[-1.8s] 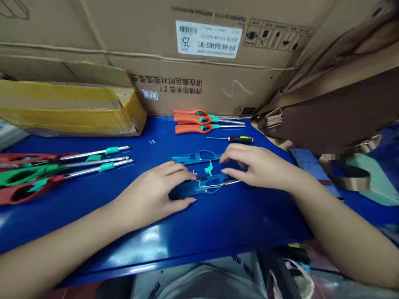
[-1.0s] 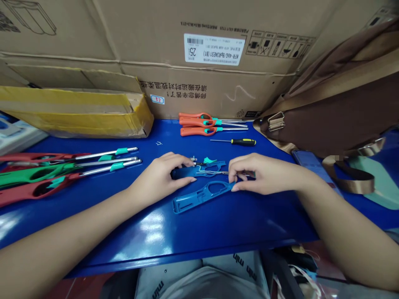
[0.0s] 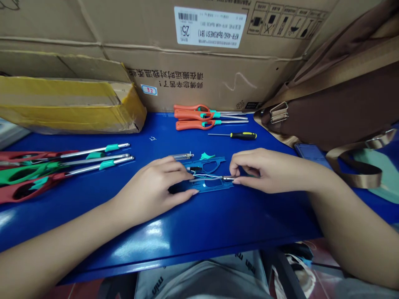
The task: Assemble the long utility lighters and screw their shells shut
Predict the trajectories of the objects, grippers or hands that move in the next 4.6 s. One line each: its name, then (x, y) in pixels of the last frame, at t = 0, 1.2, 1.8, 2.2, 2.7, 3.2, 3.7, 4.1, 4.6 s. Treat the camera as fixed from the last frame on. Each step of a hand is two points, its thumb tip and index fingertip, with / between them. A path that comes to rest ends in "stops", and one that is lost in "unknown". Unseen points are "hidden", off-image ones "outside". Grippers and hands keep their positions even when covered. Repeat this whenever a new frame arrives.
metal nozzle tube with wired igniter: (229, 178) (232, 184) (241, 192) (232, 185) (233, 184) (233, 183) (220, 183) (218, 184) (216, 185)
right hand: (236, 181)/(237, 181) (238, 187)/(240, 188) (235, 192)/(238, 194) (236, 190)/(240, 189) (237, 188)/(244, 186) (235, 190)/(244, 186) (221, 187)/(222, 185) (224, 183)/(222, 189) (224, 184)/(220, 188)

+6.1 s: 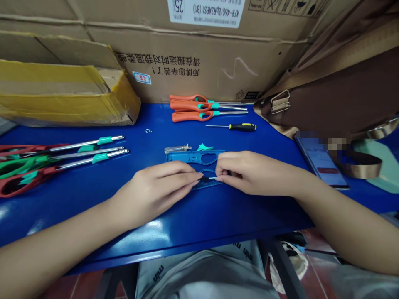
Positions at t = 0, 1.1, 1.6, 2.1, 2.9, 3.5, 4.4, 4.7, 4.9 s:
blue lighter shell half (base): (199, 183) (196, 179) (197, 180) (198, 178) (200, 179) (195, 175) (194, 178) stops
metal nozzle tube with wired igniter: (214, 179) (217, 177) (224, 175) (225, 176) (231, 174) stops
teal plastic trigger: (204, 148) (204, 148) (204, 148) (204, 148) (204, 148) (208, 158) (202, 172) stops
left hand: (191, 184)/(203, 178) (196, 183)/(199, 170) (194, 185)/(199, 173) (193, 185)/(199, 173) (194, 186)/(201, 175) (191, 182)/(197, 170) (193, 183)/(199, 171) stops
right hand: (221, 178)/(223, 183) (222, 179)/(216, 182) (230, 175)/(231, 178) (231, 173)/(232, 177) (219, 147)/(216, 145) (219, 160)/(219, 163) (216, 173)/(217, 177) (215, 174)/(216, 180) (216, 175)/(215, 180)

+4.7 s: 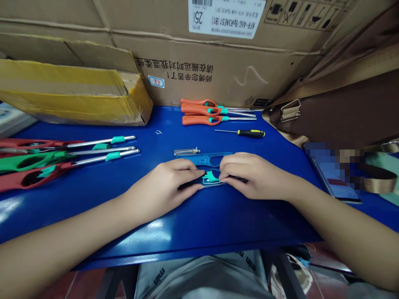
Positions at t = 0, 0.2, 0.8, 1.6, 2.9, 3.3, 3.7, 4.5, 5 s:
blue lighter shell half (base): (203, 182) (203, 182) (203, 182) (206, 184) (207, 185) (206, 186) (205, 185) (209, 191) (208, 183)
right hand: (224, 179)/(224, 184) (225, 180)/(224, 185) (224, 178)/(225, 182) (230, 181)/(228, 187) (224, 180)/(221, 185) (218, 180)/(218, 183) (214, 182)/(221, 182) (221, 191)/(218, 191) (224, 180)/(230, 181)

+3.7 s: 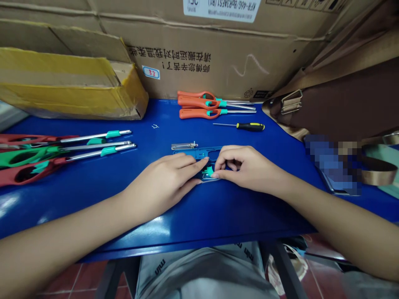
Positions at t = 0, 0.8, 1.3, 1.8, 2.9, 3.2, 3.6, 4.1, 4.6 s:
left hand: (201, 181)/(210, 162) (202, 181)/(211, 171) (202, 182)/(211, 171) (205, 178)/(210, 173) (207, 176)/(210, 173) (205, 177)/(209, 172) (205, 177)/(212, 172) (203, 180)/(211, 168) (207, 179)/(214, 166)
right hand: (213, 176)/(219, 176) (219, 185)/(217, 185) (222, 174)/(228, 175) (220, 176)/(221, 180) (220, 180)/(220, 180) (217, 171)/(218, 172) (222, 176)/(217, 179) (216, 176)/(216, 179) (220, 176)/(221, 181)

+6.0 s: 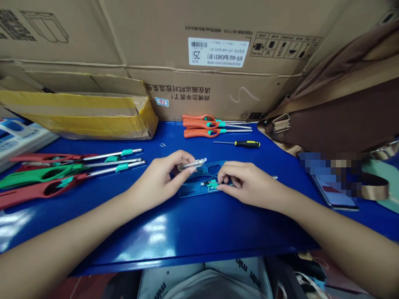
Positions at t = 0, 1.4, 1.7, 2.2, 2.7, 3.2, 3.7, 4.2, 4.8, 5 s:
metal nozzle tube with wired igniter: (233, 182) (243, 180) (264, 177) stops
clear lighter gas tank: (191, 164) (195, 182) (195, 182) (195, 183) (195, 183) (196, 184) (196, 186) (197, 187) (197, 188) (197, 184)
left hand: (197, 170)/(195, 167) (205, 182)/(204, 191) (204, 182)/(205, 191) (205, 183)/(204, 192) (205, 184)/(205, 192) (204, 186)/(206, 192) (205, 187)/(206, 192) (205, 187)/(207, 193) (207, 190)/(210, 194) (206, 186)/(209, 189)
right hand: (220, 187)/(221, 187) (219, 181)/(215, 187) (217, 187)/(212, 193) (217, 187)/(211, 192) (218, 188)/(211, 193) (218, 188)/(212, 194) (218, 189)/(213, 195) (219, 190)/(214, 197) (220, 191)/(217, 200) (218, 186)/(214, 192)

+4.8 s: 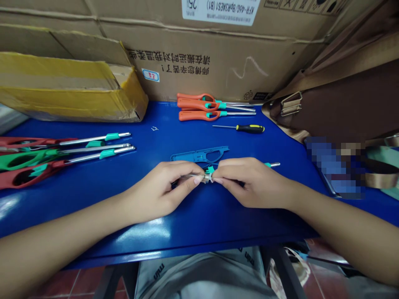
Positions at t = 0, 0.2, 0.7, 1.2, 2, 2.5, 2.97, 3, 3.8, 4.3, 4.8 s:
metal nozzle tube with wired igniter: (270, 165) (273, 165) (274, 164) (273, 165) (276, 166) (277, 166) (278, 166) (278, 166) (237, 172) (234, 173) (233, 174)
left hand: (204, 180)/(208, 183) (203, 175)/(207, 178) (204, 174)/(206, 179) (202, 179)/(206, 182) (203, 176)/(207, 179) (203, 174)/(207, 178) (204, 175)/(208, 178) (204, 175)/(208, 178) (196, 174)/(202, 175) (191, 182)/(197, 175) (190, 181)/(191, 177)
right hand: (219, 180)/(215, 189) (218, 175)/(213, 181) (218, 174)/(212, 181) (217, 177)/(211, 181) (219, 173)/(211, 178) (219, 174)/(212, 176) (221, 173)/(213, 178) (221, 173)/(213, 178) (218, 173)/(210, 170) (219, 173)/(211, 167) (216, 177)/(209, 167)

